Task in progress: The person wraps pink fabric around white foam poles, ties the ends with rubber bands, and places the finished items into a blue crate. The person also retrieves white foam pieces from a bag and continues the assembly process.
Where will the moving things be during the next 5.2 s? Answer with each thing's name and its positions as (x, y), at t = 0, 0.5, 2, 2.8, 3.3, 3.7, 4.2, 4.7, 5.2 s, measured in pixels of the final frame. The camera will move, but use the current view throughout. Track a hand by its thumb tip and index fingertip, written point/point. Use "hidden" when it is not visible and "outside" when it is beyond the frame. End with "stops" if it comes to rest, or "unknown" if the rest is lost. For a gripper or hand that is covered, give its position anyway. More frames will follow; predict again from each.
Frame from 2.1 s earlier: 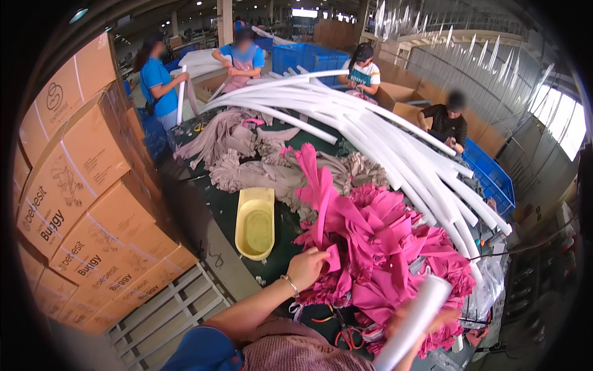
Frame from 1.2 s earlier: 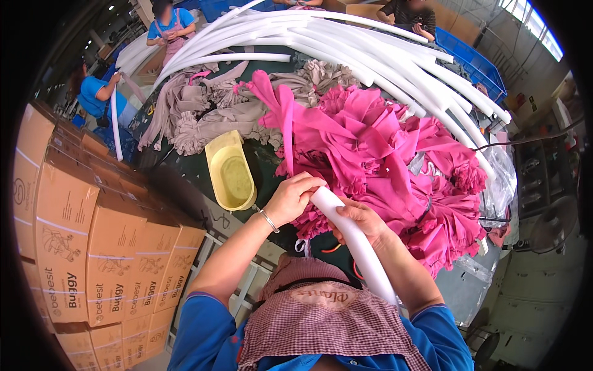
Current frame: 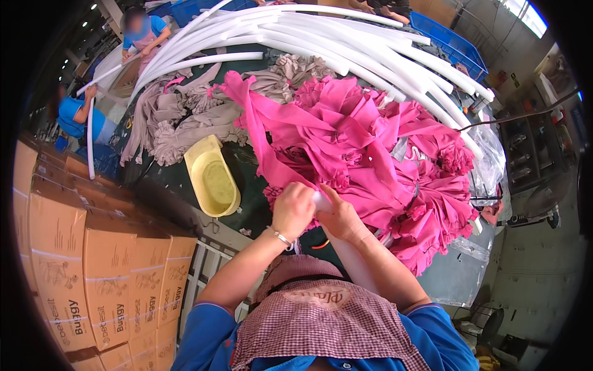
white foam pole: (352, 260) (337, 257) (329, 203) (330, 239) (329, 239) (323, 247) (335, 253) stops
pink fabric sleeve: (266, 158) (268, 160) (262, 117) (250, 155) (244, 171) (257, 170) (267, 176) (266, 186) (268, 170)
left hand: (308, 198)/(312, 193) (300, 177)/(305, 185) (233, 196)/(235, 191) (284, 178)/(287, 181) (290, 193)/(294, 198) (290, 195)/(295, 198) (299, 198)/(306, 197) (271, 183)/(274, 178) (282, 182)/(289, 172)
right hand: (321, 212)/(324, 183) (304, 215)/(307, 187) (317, 184)/(318, 184) (286, 202)/(296, 191) (292, 212)/(304, 203) (292, 223)/(296, 218) (300, 222)/(304, 223) (299, 229)/(304, 233) (286, 212)/(292, 203)

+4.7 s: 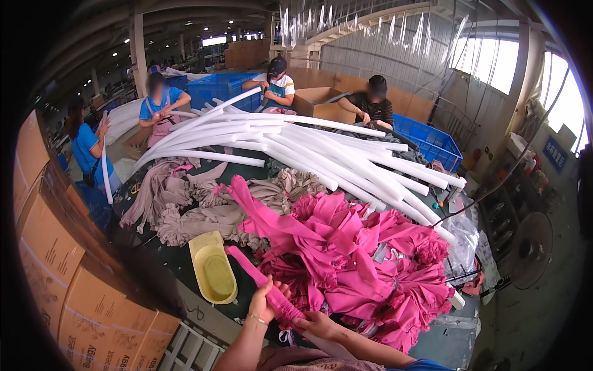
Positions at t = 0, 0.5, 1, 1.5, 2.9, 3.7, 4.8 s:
white foam pole: (320, 340) (322, 337) (328, 341) (332, 339) (310, 324) (329, 332) (326, 347)
pink fabric sleeve: (264, 283) (270, 269) (271, 273) (283, 262) (271, 284) (312, 299) (314, 320)
left hand: (268, 281)/(271, 277) (281, 280)/(287, 273) (280, 265)/(284, 267) (292, 260)/(300, 263) (257, 251)/(260, 253) (311, 282)/(323, 280) (324, 307)/(321, 301)
right hand: (292, 320)/(296, 324) (285, 304)/(289, 298) (298, 328)/(302, 325) (294, 308)/(299, 292) (305, 338)/(306, 332) (307, 311)/(312, 287) (314, 322)/(306, 306)

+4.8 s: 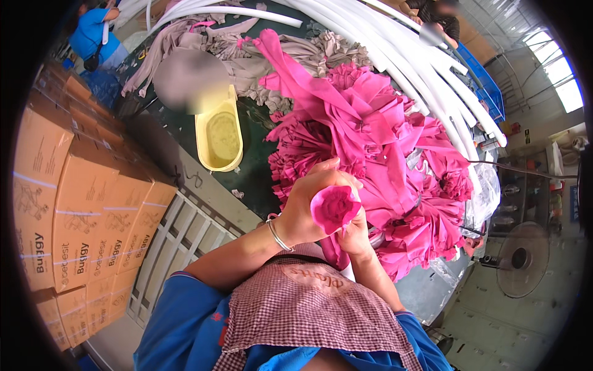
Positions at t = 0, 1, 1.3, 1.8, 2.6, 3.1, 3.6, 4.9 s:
white foam pole: (339, 260) (309, 248) (312, 254) (334, 259) (341, 261) (361, 281) (309, 245) (317, 234)
pink fabric sleeve: (334, 218) (284, 218) (285, 223) (322, 236) (340, 243) (395, 222) (275, 207) (312, 209)
orange-handled pliers: (316, 228) (316, 228) (340, 217) (401, 189) (404, 216) (469, 135) (318, 208) hidden
left hand: (354, 206)/(352, 196) (280, 179)/(276, 178) (289, 191)/(281, 188) (334, 218)/(329, 205) (351, 229)/(346, 217) (383, 269)/(383, 266) (276, 200)/(284, 194) (304, 134)/(301, 134)
right hand: (331, 220)/(327, 196) (311, 236)/(318, 212) (304, 228)/(307, 208) (409, 185)/(414, 166) (431, 212)/(399, 169) (505, 74)/(489, 83) (311, 220)/(316, 200) (310, 263)/(312, 265)

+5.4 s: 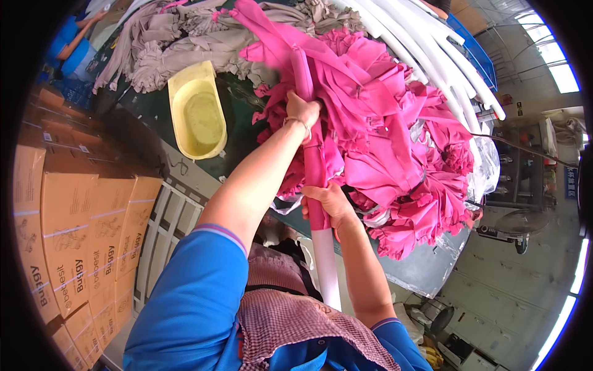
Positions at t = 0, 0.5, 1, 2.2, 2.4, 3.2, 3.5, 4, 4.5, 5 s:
white foam pole: (316, 181) (316, 202) (327, 195) (283, 212) (301, 208) (317, 190) (314, 200) (317, 219) (302, 233) (253, 230)
pink fabric sleeve: (312, 148) (314, 172) (322, 177) (247, 237) (264, 229) (279, 219) (279, 234) (275, 245) (275, 244) (253, 230)
red-handled scissors: (348, 225) (348, 225) (348, 225) (355, 248) (345, 242) (374, 261) (367, 271) (366, 263) (357, 265) (371, 238)
short white foam piece: hidden hidden hidden hidden hidden hidden hidden (378, 187) (366, 203) (325, 188)
left hand: (317, 102)/(298, 95) (323, 99)/(300, 95) (298, 77)/(289, 73) (287, 217)/(295, 199) (301, 215)/(305, 202) (322, 189)/(318, 191) (323, 205)/(324, 198) (335, 214)/(332, 212) (333, 227)/(330, 218) (301, 206)/(304, 198)
right hand: (305, 189)/(304, 193) (307, 224)/(303, 230) (350, 285)/(360, 274) (344, 247)/(348, 246) (330, 241)/(338, 244) (344, 249)/(342, 241) (333, 256)/(337, 243) (335, 265)/(347, 235) (328, 259)/(339, 256) (332, 223)/(337, 217)

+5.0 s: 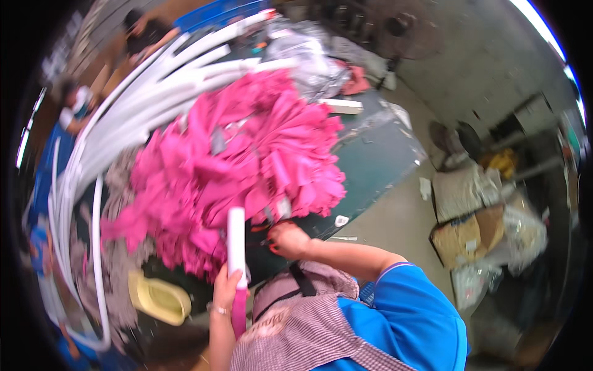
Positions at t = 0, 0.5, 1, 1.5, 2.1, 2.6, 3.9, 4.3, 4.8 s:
white foam pole: (239, 313) (211, 305) (239, 285) (251, 264) (269, 257) (336, 247) (457, 128) (461, 108) (461, 91)
pink fabric sleeve: (239, 313) (213, 308) (239, 285) (251, 264) (269, 257) (336, 247) (457, 128) (461, 108) (461, 91)
red-handled scissors: (276, 237) (334, 234) (334, 234) (334, 234) (334, 234) (334, 234) hidden hidden hidden
short white foam piece: (236, 243) (258, 226) (264, 267) (275, 247) (260, 234) (328, 230) (449, 123) (454, 105) (453, 91)
left hand: (239, 271)/(238, 262) (194, 270)/(202, 260) (232, 239)/(236, 244) (264, 268)/(261, 257) (280, 268)/(271, 254) (336, 267)/(330, 249) (452, 137)/(450, 133) (461, 117)/(457, 114) (463, 101)/(458, 97)
right hand: (275, 246)/(274, 238) (258, 246)/(255, 211) (271, 281)/(262, 259) (255, 238)/(262, 221) (289, 243)/(288, 228) (336, 227)/(341, 223) (466, 124)/(465, 125) (467, 104)/(466, 105) (466, 86)/(464, 88)

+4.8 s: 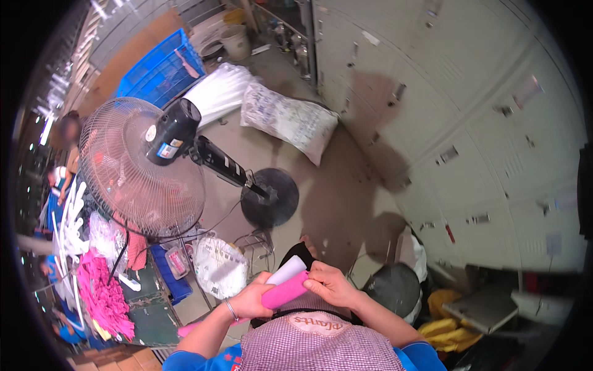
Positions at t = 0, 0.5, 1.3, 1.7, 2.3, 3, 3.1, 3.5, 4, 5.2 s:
white foam pole: (278, 295) (271, 238) hidden hidden (311, 241) (272, 185) (272, 143) (308, 119) (285, 124) outside
pink fabric sleeve: (278, 295) (271, 238) hidden hidden (311, 241) (272, 185) (272, 143) (308, 119) (285, 124) outside
short white foam piece: (286, 272) (269, 218) hidden hidden (294, 249) (279, 173) (284, 133) hidden hidden hidden
white woven sack: (289, 121) (289, 121) (289, 121) (281, 119) (292, 94) (317, 106) (327, 109) (340, 110) (345, 97) (277, 293)
left hand: (272, 315)/(283, 294) (275, 250)/(272, 240) (291, 204)/(290, 214) (291, 197)/(292, 206) (318, 244)/(319, 250) (285, 185)/(281, 188) (283, 142)/(283, 146) (316, 104)/(312, 104) (294, 123)/(284, 123) outside
right hand: (305, 285)/(305, 282) (311, 149)/(311, 149) (250, 112)/(248, 112) (265, 116)/(264, 118) (294, 86)/(292, 85) (344, 121)/(343, 122) (350, 127)/(348, 128) (356, 136)/(354, 136) (368, 119)/(360, 118) (282, 321)/(272, 321)

